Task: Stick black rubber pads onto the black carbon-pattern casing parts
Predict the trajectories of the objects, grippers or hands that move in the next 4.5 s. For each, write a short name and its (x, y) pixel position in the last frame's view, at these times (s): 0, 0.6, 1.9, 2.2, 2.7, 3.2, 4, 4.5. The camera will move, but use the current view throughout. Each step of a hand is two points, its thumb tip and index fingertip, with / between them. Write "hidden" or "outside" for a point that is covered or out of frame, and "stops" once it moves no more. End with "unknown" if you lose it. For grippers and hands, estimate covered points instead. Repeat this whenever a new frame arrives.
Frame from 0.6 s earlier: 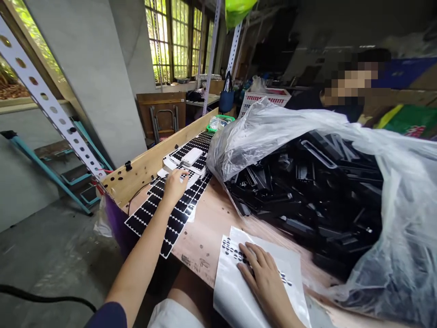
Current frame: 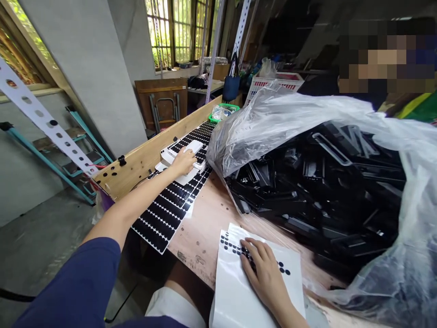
white sheet of round black pads: (258, 276) (261, 294) (252, 290) stops
long sheet of oblong black pads: (164, 210) (163, 210) (170, 164) (168, 167) (167, 223) (196, 263) (267, 292) (293, 298)
left hand: (193, 168)/(197, 165) (183, 231)/(186, 207) (149, 147)/(155, 145) (148, 153)/(155, 152) (170, 243)/(170, 252) outside (214, 198)/(207, 183) (214, 195)/(207, 194)
right hand: (242, 256)/(240, 244) (243, 255)/(241, 243) (192, 194)/(190, 193) (193, 189)/(189, 190) (194, 221)/(199, 214) (235, 272)/(231, 254) outside outside

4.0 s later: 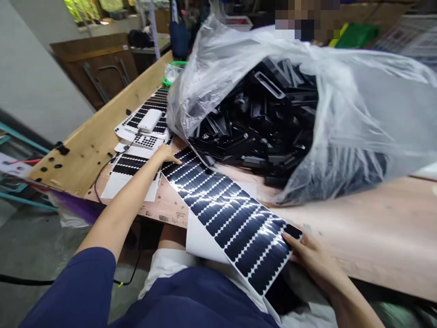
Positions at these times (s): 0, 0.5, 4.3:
long sheet of oblong black pads: (229, 217) (233, 212) (169, 201)
left hand: (182, 164)/(173, 153) (179, 161)/(173, 161) (223, 320)/(209, 313)
right hand: (276, 232)/(278, 227) (301, 223)/(304, 221) (230, 207)/(229, 207)

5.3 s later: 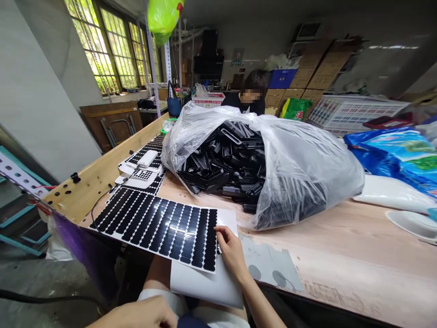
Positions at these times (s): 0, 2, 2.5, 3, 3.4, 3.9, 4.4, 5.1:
white sheet of round black pads: (205, 278) (205, 278) (205, 278) (222, 260) (232, 246) (226, 240) (242, 263) (242, 263)
long sheet of oblong black pads: (160, 226) (158, 235) stops
black carbon-pattern casing part: hidden (241, 221) (211, 234) (178, 220) (180, 226) (196, 235) (181, 213) (181, 214)
right hand: (217, 229)/(213, 230) (250, 216)/(248, 210) (216, 223)/(213, 212) (226, 240)/(232, 242) (235, 216)/(239, 215) (211, 241)/(208, 225) (204, 210)/(205, 215) (187, 207)/(193, 215)

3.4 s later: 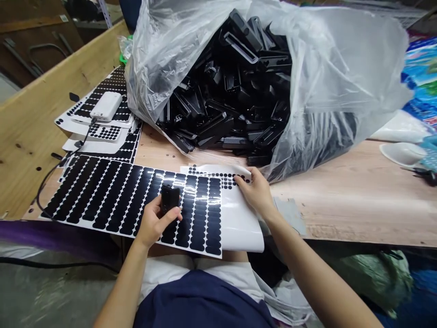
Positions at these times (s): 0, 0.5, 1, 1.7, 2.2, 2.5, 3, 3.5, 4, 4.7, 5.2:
white sheet of round black pads: (234, 208) (224, 201) (239, 226) stops
long sheet of oblong black pads: (137, 202) (137, 202) (137, 202) (137, 202) (137, 202) (137, 202) (137, 202) (137, 202) (137, 202) (153, 220) (171, 238)
black carbon-pattern casing part: (170, 202) (194, 211) (168, 186) (168, 187) (171, 188) (171, 188) (170, 188) (172, 188) (160, 190) (90, 234) (77, 196)
small round black rubber pad: hidden hidden hidden (182, 180) (171, 187) (170, 188) (167, 188) (169, 188) hidden hidden hidden
left hand: (180, 207)/(178, 201) (202, 223)/(194, 218) (167, 184)/(177, 189) (164, 184)/(177, 190) (166, 185)/(179, 191) (166, 184)/(179, 191) (166, 185)/(179, 192) (167, 185)/(180, 192) (158, 189)/(169, 192) (88, 235)/(109, 230) (68, 194)/(84, 195)
right hand: (237, 174)/(240, 172) (210, 208)/(204, 189) (196, 173)/(198, 178) (175, 177)/(186, 185) (163, 187)/(177, 190) (161, 187)/(177, 191) (157, 191)/(176, 191) (158, 190)/(178, 192) (179, 179)/(182, 186) (133, 182)/(145, 175) (180, 190)/(177, 178)

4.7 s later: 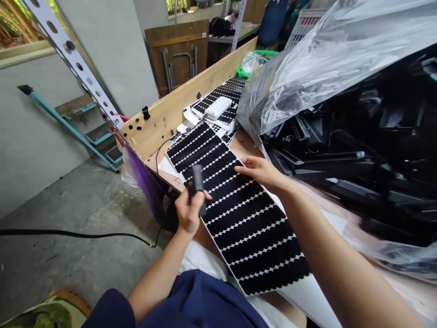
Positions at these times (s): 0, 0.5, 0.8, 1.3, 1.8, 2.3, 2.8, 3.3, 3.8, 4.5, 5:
white sheet of round black pads: (318, 273) (318, 273) (318, 273) (318, 273) (318, 273) (318, 273) (318, 273) (318, 273) (318, 273) (272, 250) (273, 248)
long sheet of oblong black pads: (236, 208) (266, 233) (266, 231) (294, 225) (301, 220) (294, 212) (292, 223) (336, 263) (288, 253) (192, 250) (193, 264)
black carbon-pattern casing part: (197, 189) (197, 159) (209, 159) (236, 155) (236, 137) (242, 137) (263, 163) (337, 202) (235, 180) (156, 167) (153, 171)
left hand: (201, 189)/(206, 194) (194, 155)/(200, 160) (205, 156)/(211, 161) (234, 152)/(242, 159) (234, 131)/(242, 141) (238, 134)/(245, 144) (270, 161)/(268, 173) (335, 232)/(342, 217) (235, 190)/(243, 195) (143, 164)/(162, 175) (141, 172)/(158, 169)
right hand: (231, 168)/(237, 168) (286, 198)/(278, 185) (291, 217)/(288, 200) (324, 218)/(320, 196) (321, 248)/(301, 217) (319, 240)/(308, 208) (320, 221)/(335, 190) (359, 263)/(358, 225) (329, 240)/(315, 225) (265, 297)/(266, 283) (266, 299)/(262, 269)

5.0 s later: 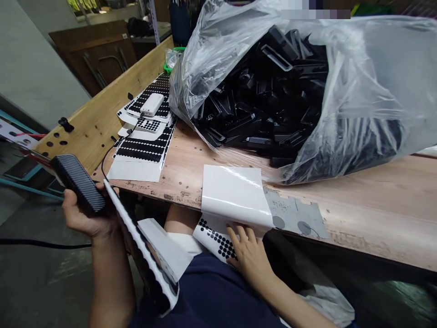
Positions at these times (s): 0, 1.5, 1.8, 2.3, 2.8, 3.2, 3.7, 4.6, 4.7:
white sheet of round black pads: (229, 210) (243, 195) (245, 199) (244, 189) stops
long sheet of oblong black pads: (150, 251) (199, 210) (198, 216) (212, 225) (212, 234) (209, 222) (211, 221) (214, 198) (223, 187)
black carbon-pattern casing part: (79, 183) (166, 151) (186, 155) (188, 165) (212, 187) (205, 179) (210, 185) (222, 251) (224, 250)
left hand: (62, 188)/(86, 180) (167, 150)/(177, 155) (194, 156)/(197, 162) (195, 169)/(198, 176) (213, 184)/(215, 193) (205, 176)/(210, 186) (212, 183)/(214, 192) (222, 262)/(224, 251) (220, 260)/(221, 249)
right hand: (233, 251)/(224, 229) (239, 198)/(232, 190) (250, 183)/(236, 178) (238, 194)/(245, 173) (239, 209)/(242, 192) (195, 261)/(185, 265) (232, 216)/(224, 211) (240, 177)/(239, 170) (248, 176)/(240, 167)

